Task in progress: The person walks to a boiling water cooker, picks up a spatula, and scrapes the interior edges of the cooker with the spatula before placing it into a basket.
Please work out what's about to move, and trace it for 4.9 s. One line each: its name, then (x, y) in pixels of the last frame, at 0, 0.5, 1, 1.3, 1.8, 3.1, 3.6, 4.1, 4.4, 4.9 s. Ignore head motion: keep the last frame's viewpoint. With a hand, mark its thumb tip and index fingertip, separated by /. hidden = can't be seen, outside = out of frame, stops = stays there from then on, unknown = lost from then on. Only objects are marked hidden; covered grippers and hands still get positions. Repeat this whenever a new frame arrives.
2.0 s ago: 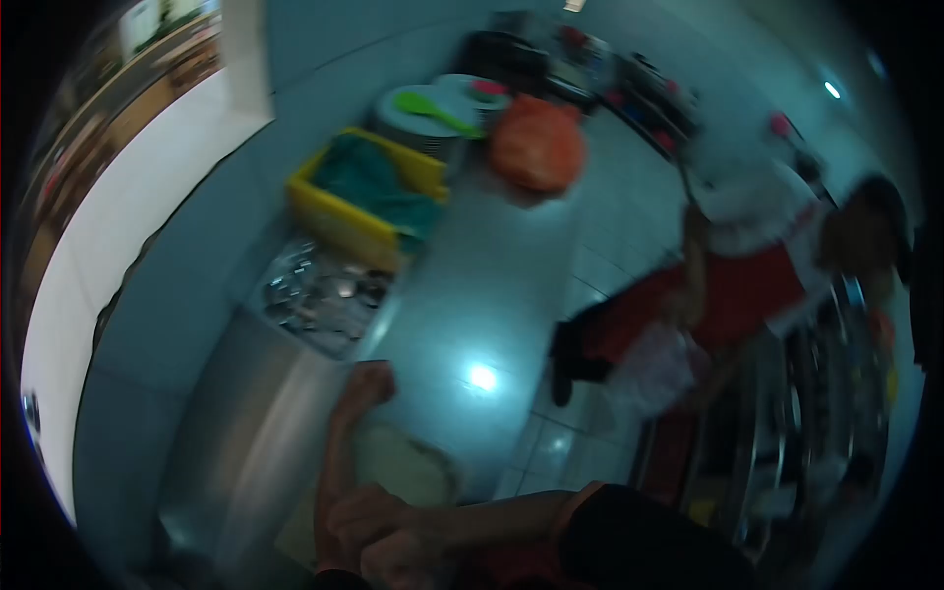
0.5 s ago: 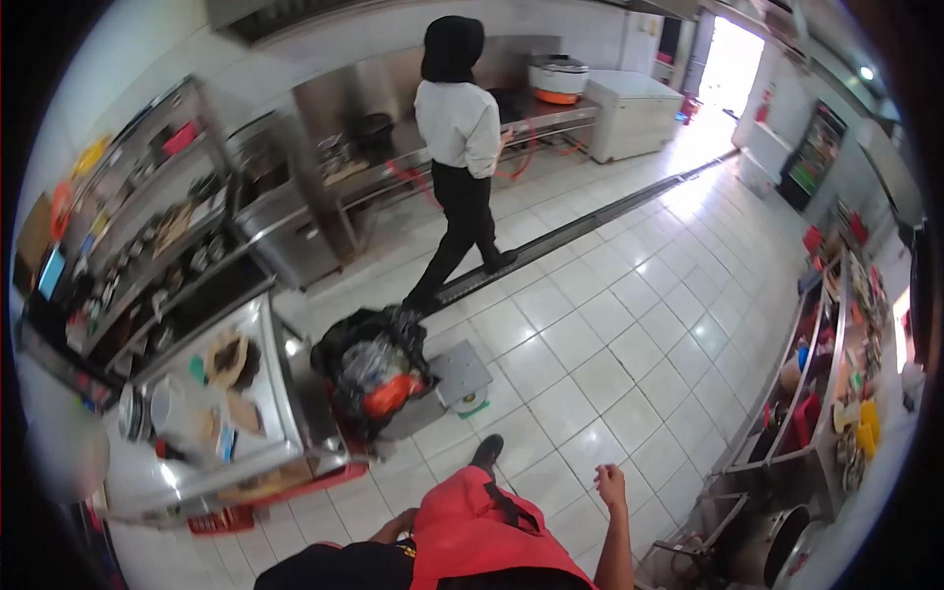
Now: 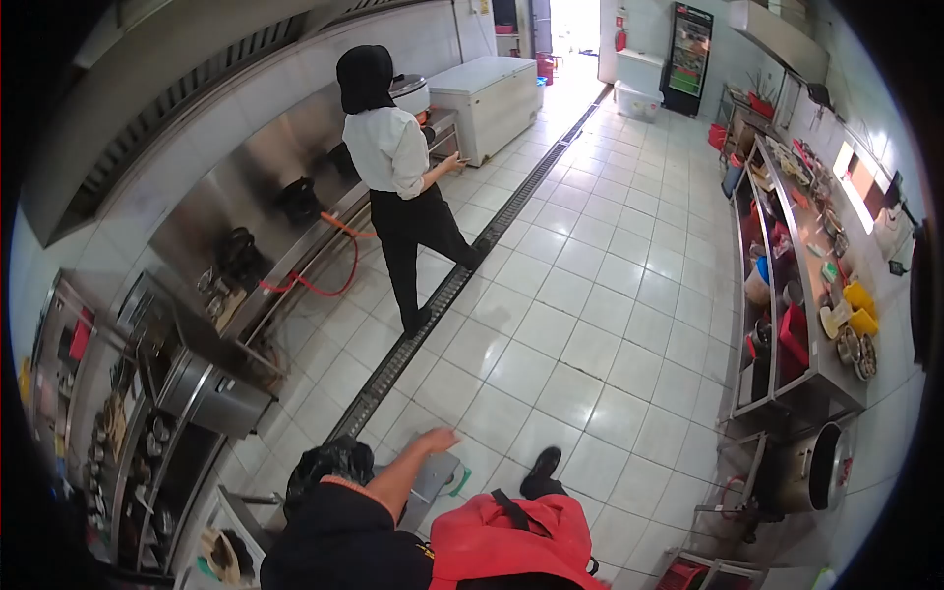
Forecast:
left hand: (459, 440)/(452, 438) (552, 355)/(549, 360) (553, 298)/(546, 304) (606, 228)/(597, 231) (659, 203)/(652, 209) (688, 134)/(687, 136) (705, 108)/(704, 111) (723, 126)/(722, 130) stops
right hand: (597, 565)/(595, 568) (632, 441)/(632, 443) (685, 338)/(685, 346) (666, 327)/(663, 336) (735, 245)/(733, 251) (741, 116)/(741, 118) (750, 116)/(748, 118) (769, 119)/(769, 121) stops

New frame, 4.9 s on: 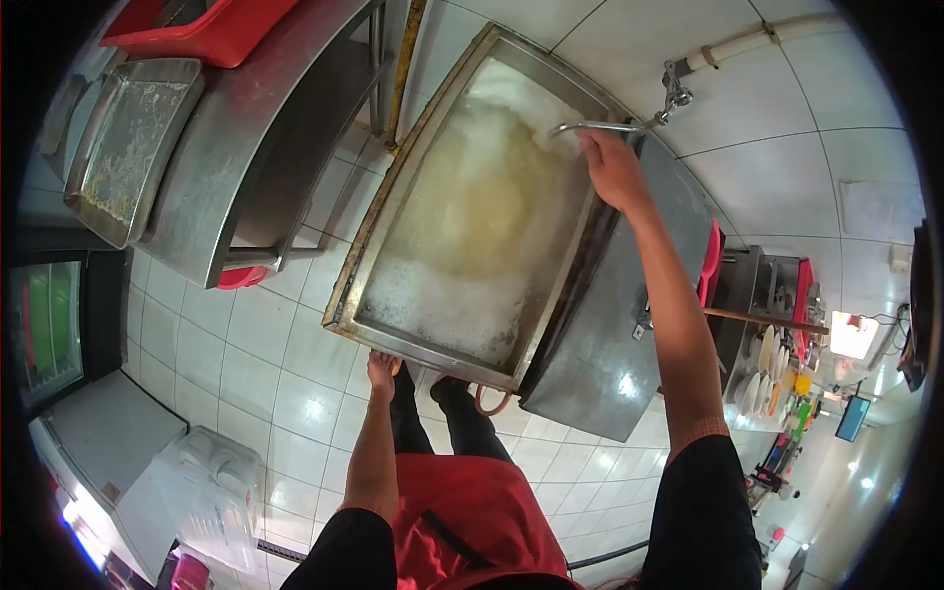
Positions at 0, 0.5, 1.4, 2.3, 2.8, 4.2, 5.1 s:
left hand: (375, 347)/(386, 346) (377, 349)/(390, 343) (371, 358)/(378, 349) (369, 467)/(374, 461) (333, 426)/(326, 423) (322, 445)/(313, 439) (311, 445)/(302, 439)
right hand: (589, 138)/(585, 138) (677, 92)/(679, 82) (675, 82)/(677, 87) (667, 443)/(691, 424) (529, 505)/(533, 508) (495, 488)/(488, 493) (489, 487)/(487, 489)

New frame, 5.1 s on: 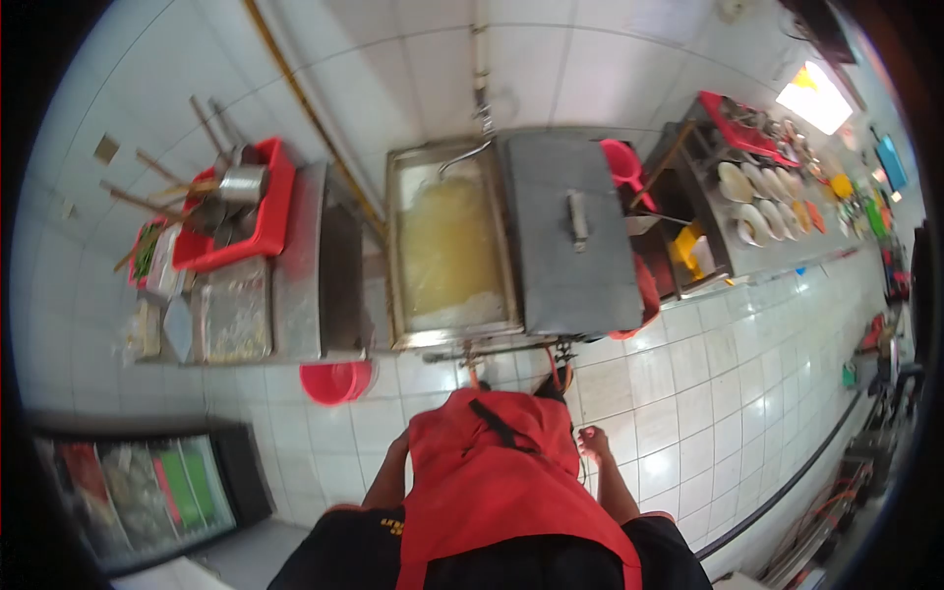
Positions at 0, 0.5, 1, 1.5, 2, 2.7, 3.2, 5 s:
bunch of wooden-handled noodle strainers: (221, 199) (221, 199) (221, 199) (221, 199) (221, 199) (195, 196) (196, 199) (227, 199)
left hand: (424, 448)/(418, 451) (471, 259)/(478, 239) (633, 210)/(647, 189) (392, 320)/(383, 300) (174, 213)/(164, 224) (156, 170)/(157, 169) (162, 155)/(154, 153) unknown
right hand: (578, 431)/(579, 434) (579, 439)/(579, 442) (586, 370)/(584, 374) (588, 379)/(588, 386) (495, 412)/(497, 418) (467, 422)/(471, 427) (467, 444)/(467, 450) unknown

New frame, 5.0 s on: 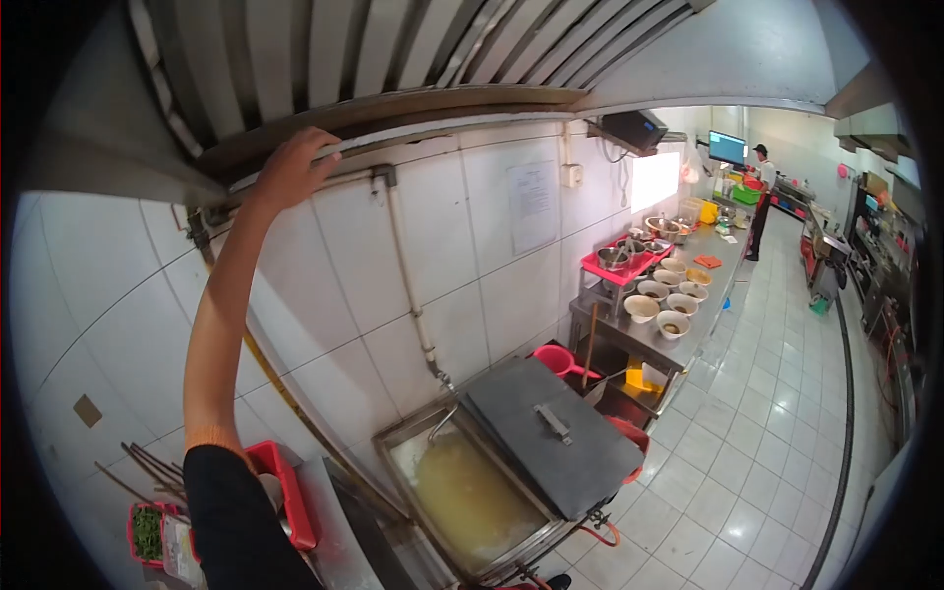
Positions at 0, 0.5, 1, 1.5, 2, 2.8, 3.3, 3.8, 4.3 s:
pink spatula: hidden hidden (369, 126) (602, 502) (650, 564) (654, 552) (529, 514) (455, 420) (441, 415)
chrome faucet with swivel spout: (445, 417) (445, 417) (445, 417) (445, 417) (445, 415) (474, 410) stops

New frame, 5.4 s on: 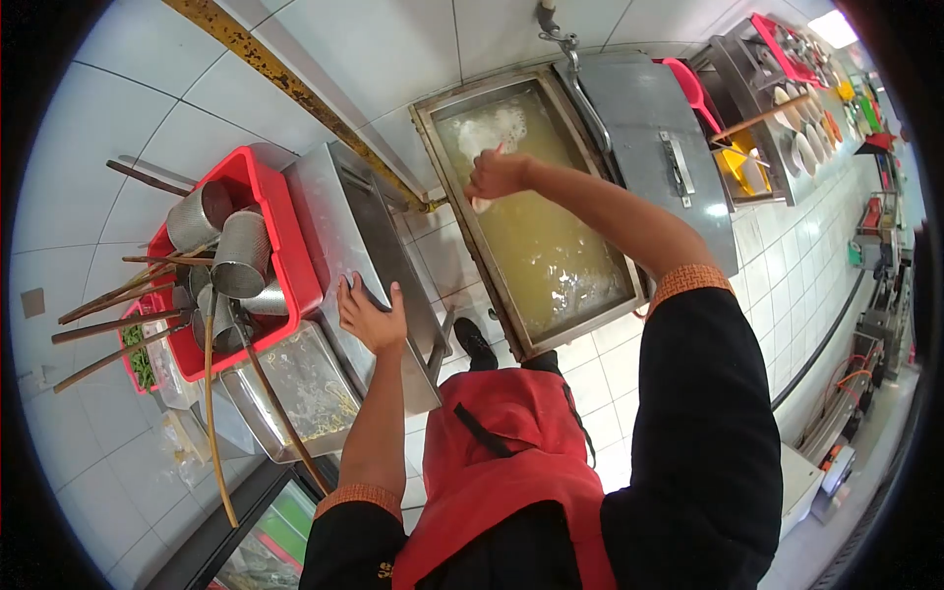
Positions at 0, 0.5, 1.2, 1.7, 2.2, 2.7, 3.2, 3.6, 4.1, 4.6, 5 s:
pink spatula: (488, 177) (536, 281) (610, 315) (762, 257) (753, 199) (742, 237) (625, 214) (532, 297) (547, 321) (623, 294) (616, 283)
left hand: (395, 287)/(355, 275) (378, 293)/(350, 284) (528, 463)/(503, 468) (575, 462)/(555, 461) (639, 438)/(624, 438) (627, 445)/(614, 442) (428, 353)/(396, 356) (411, 338)/(371, 346) stops
right hand: (483, 188)/(482, 182) (529, 289)/(535, 280) (628, 312)/(628, 303) (765, 281)/(766, 270) (756, 216)/(756, 211) (744, 252)/(737, 250) (648, 244)/(642, 231) (531, 294)/(539, 305) (553, 317)/(561, 317) (614, 301)/(640, 289) (640, 294)/(639, 295)

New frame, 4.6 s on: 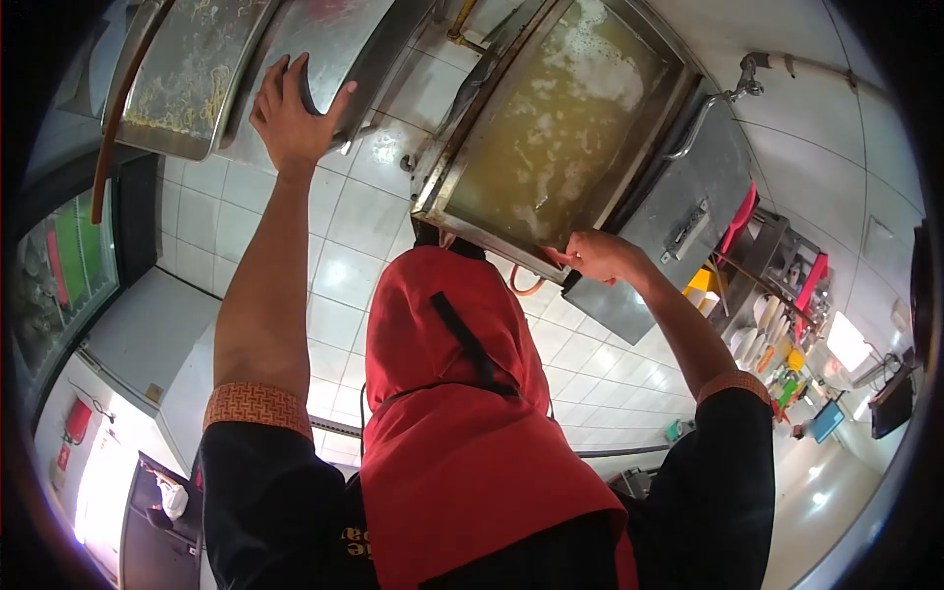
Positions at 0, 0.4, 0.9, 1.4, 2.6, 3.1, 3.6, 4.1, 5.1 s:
pink spatula: (568, 260) (564, 245) (623, 140) (677, 246) (705, 246) outside (677, 61) (674, 65) (602, 184)
left hand: (351, 87)/(306, 56) (347, 86)/(304, 56) (345, 85)/(302, 55) (361, 83)/(322, 52) (350, 83)/(310, 56) (335, 80)/(296, 55) stops
right hand: (556, 255)/(585, 271) (575, 274)/(571, 275) (630, 157)/(627, 158) (681, 287)/(699, 274) (705, 284)/(713, 271) (633, 5)/(633, 2) (696, 69)/(697, 67) (689, 69)/(691, 67) (611, 184)/(616, 181)

